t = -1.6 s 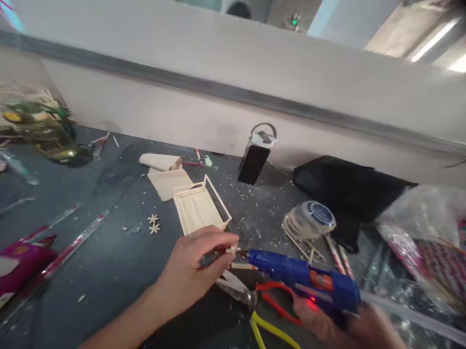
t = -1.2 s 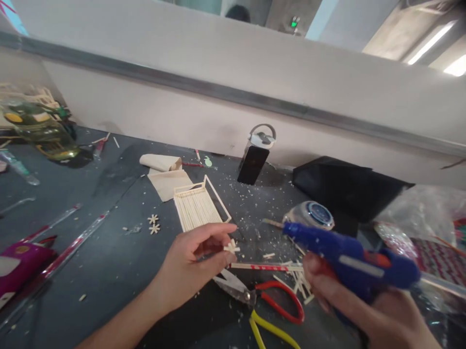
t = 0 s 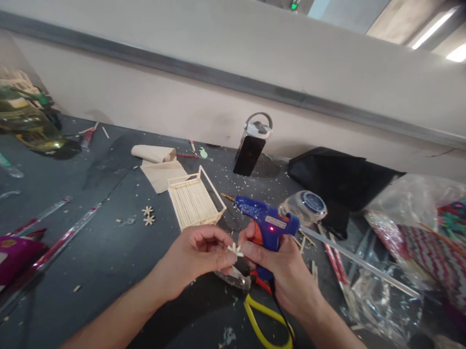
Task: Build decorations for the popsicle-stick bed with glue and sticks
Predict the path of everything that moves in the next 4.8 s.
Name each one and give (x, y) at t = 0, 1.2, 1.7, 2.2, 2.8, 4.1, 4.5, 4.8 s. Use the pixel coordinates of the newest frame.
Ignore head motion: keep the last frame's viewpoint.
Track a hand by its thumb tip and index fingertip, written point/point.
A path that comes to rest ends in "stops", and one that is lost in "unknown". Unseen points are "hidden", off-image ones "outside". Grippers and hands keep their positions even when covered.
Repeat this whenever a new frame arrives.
blue hot glue gun: (269, 219) (275, 235) (279, 226) (272, 230) (273, 223) (272, 226) (270, 231) (266, 234)
small wooden stick snowflake: (235, 250) (233, 248) (232, 242) (232, 244) (231, 237) (233, 241) (233, 242) (232, 246)
left hand: (241, 258)/(234, 251) (241, 253)/(232, 249) (238, 250)/(231, 242) (238, 249)/(232, 244) (236, 243)/(231, 240) (236, 248)/(233, 238) (238, 249)/(234, 246) (241, 251)/(233, 250)

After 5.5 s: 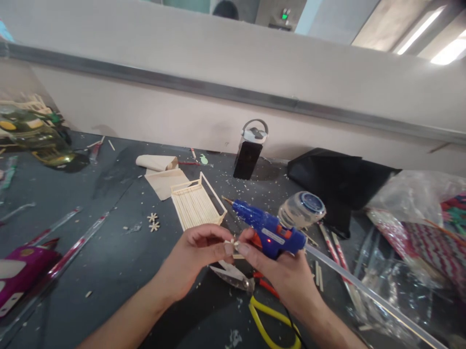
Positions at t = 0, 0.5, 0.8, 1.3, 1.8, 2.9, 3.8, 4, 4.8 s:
blue hot glue gun: (269, 230) (273, 225) (275, 225) (283, 254) (286, 246) (279, 244) (267, 217) (266, 218) (292, 241)
small wooden stick snowflake: (234, 244) (237, 248) (235, 243) (220, 226) (218, 223) (217, 223) (233, 241) (234, 241) (222, 230)
left hand: (237, 246)/(234, 242) (240, 252)/(238, 246) (236, 245)/(233, 241) (223, 229)/(219, 226) (220, 225)/(216, 223) (219, 227)/(215, 225) (234, 246)/(229, 242) (234, 247)/(230, 243) (224, 234)/(221, 232)
right hand: (240, 244)/(241, 245) (245, 240)/(246, 243) (249, 237)/(249, 240) (261, 263)/(263, 265) (266, 256)/(267, 243) (260, 253)/(262, 246) (239, 230)/(244, 234) (238, 232)/(244, 235) (274, 255)/(277, 265)

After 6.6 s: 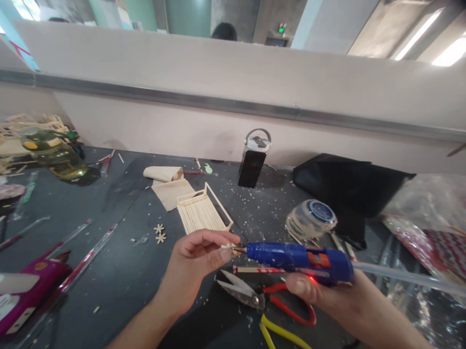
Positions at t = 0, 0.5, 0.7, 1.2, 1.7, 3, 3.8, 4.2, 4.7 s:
blue hot glue gun: (302, 261) (303, 258) (302, 258) (304, 263) (304, 263) (277, 237) (277, 239) (282, 249) (281, 257)
small wooden stick snowflake: (229, 247) (229, 248) (229, 248) (230, 247) (229, 246) (243, 262) (244, 263) (243, 260) (240, 258)
left hand: (231, 251)/(228, 246) (231, 251)/(227, 247) (231, 253)/(227, 248) (230, 251)/(227, 248) (230, 251)/(227, 248) (245, 268)/(240, 264) (246, 265)/(241, 261) (247, 265)/(241, 262) (244, 261)/(237, 258)
right hand: (280, 275)/(281, 280) (281, 274)/(270, 274) (281, 274)/(275, 278) (283, 279)/(278, 275) (279, 279)/(283, 287) (247, 261)/(254, 263) (248, 255)/(249, 256) stops

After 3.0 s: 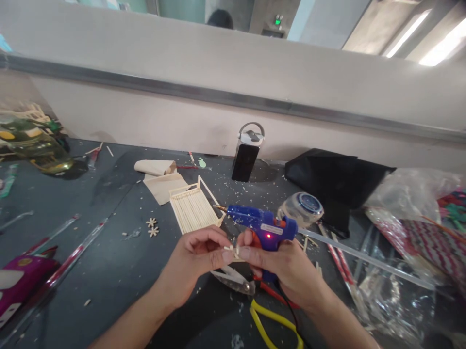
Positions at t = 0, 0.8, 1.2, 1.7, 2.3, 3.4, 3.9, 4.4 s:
blue hot glue gun: (266, 226) (267, 228) (270, 237) (269, 245) (266, 241) (262, 245) (267, 254) (227, 315)
small wooden stick snowflake: (234, 251) (235, 252) (233, 249) (231, 247) (231, 247) (226, 243) (212, 253) (176, 327)
left hand: (235, 256)/(231, 252) (236, 253)/(232, 250) (237, 254)/(231, 251) (234, 250)/(228, 247) (233, 249)/(228, 247) (232, 247)/(228, 244) (217, 255)/(215, 252) (168, 331)/(179, 338)
right hand: (237, 249)/(244, 251) (238, 244)/(239, 245) (238, 244)/(240, 245) (237, 245)/(239, 245) (236, 245)/(238, 247) (234, 245)/(234, 247) (234, 256)/(235, 258) (184, 335)/(191, 333)

